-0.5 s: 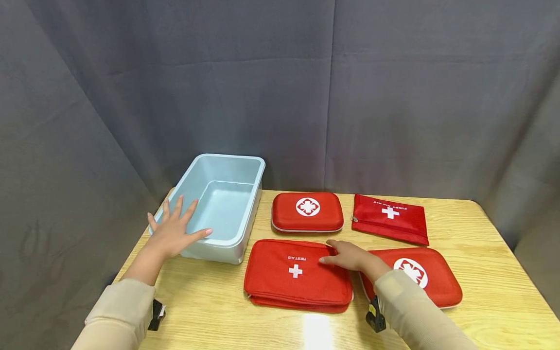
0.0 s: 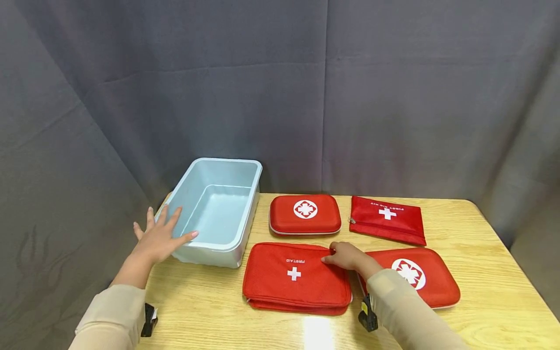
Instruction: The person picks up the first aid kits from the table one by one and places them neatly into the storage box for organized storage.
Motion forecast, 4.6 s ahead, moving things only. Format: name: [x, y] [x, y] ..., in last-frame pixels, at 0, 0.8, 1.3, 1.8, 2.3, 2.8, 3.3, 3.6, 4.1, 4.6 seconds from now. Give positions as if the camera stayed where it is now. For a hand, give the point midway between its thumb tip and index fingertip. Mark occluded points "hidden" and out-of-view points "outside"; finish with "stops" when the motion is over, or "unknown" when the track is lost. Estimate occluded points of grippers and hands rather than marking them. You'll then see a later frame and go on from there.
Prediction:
large soft red first aid bag: [297, 277] [296, 280] [294, 281] [293, 284] [293, 285] [300, 278] [303, 253] [305, 242] [304, 219] [288, 203]
left hand: [195, 216] [188, 218] stops
right hand: [324, 253] [330, 254] [329, 253] [331, 260] [331, 263] [336, 258] [343, 247] [344, 242] [343, 230] [329, 220]

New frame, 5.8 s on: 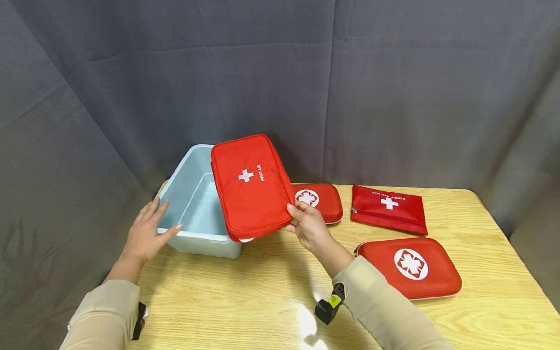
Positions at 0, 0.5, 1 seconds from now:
large soft red first aid bag: [251, 185] [245, 182] [239, 183]
right hand: [288, 203] [276, 198] [267, 197]

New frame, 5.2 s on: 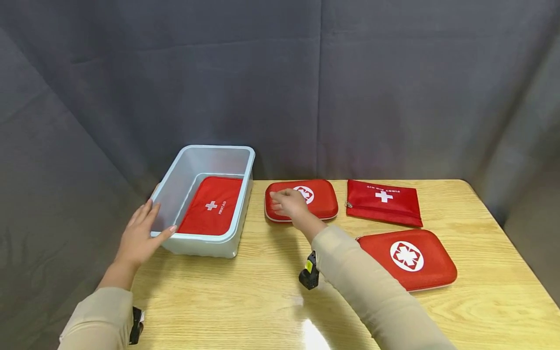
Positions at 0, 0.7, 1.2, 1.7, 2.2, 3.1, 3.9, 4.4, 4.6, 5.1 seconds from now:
right hand: [274, 193] [309, 199] [325, 203] [334, 202] [329, 206] [330, 206] [327, 205] [326, 205] [328, 205] [329, 197]

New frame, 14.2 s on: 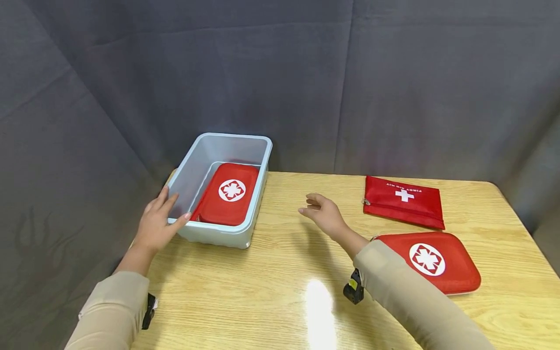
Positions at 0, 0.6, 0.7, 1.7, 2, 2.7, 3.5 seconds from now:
right hand: [303, 200] [327, 208] [332, 210] [372, 219] [384, 221] [421, 234] [455, 250]

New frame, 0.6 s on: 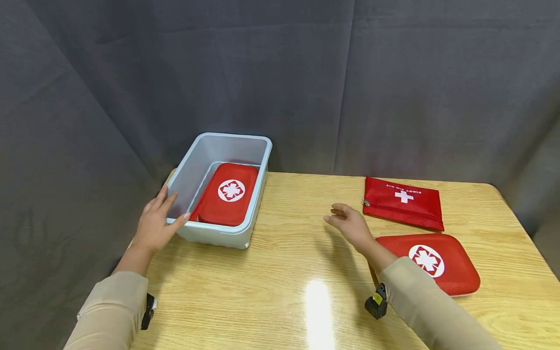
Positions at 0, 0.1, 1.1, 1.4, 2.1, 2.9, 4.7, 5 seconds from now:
right hand: [327, 209] [332, 211] [371, 220] [384, 223] [421, 236] [454, 251] unknown

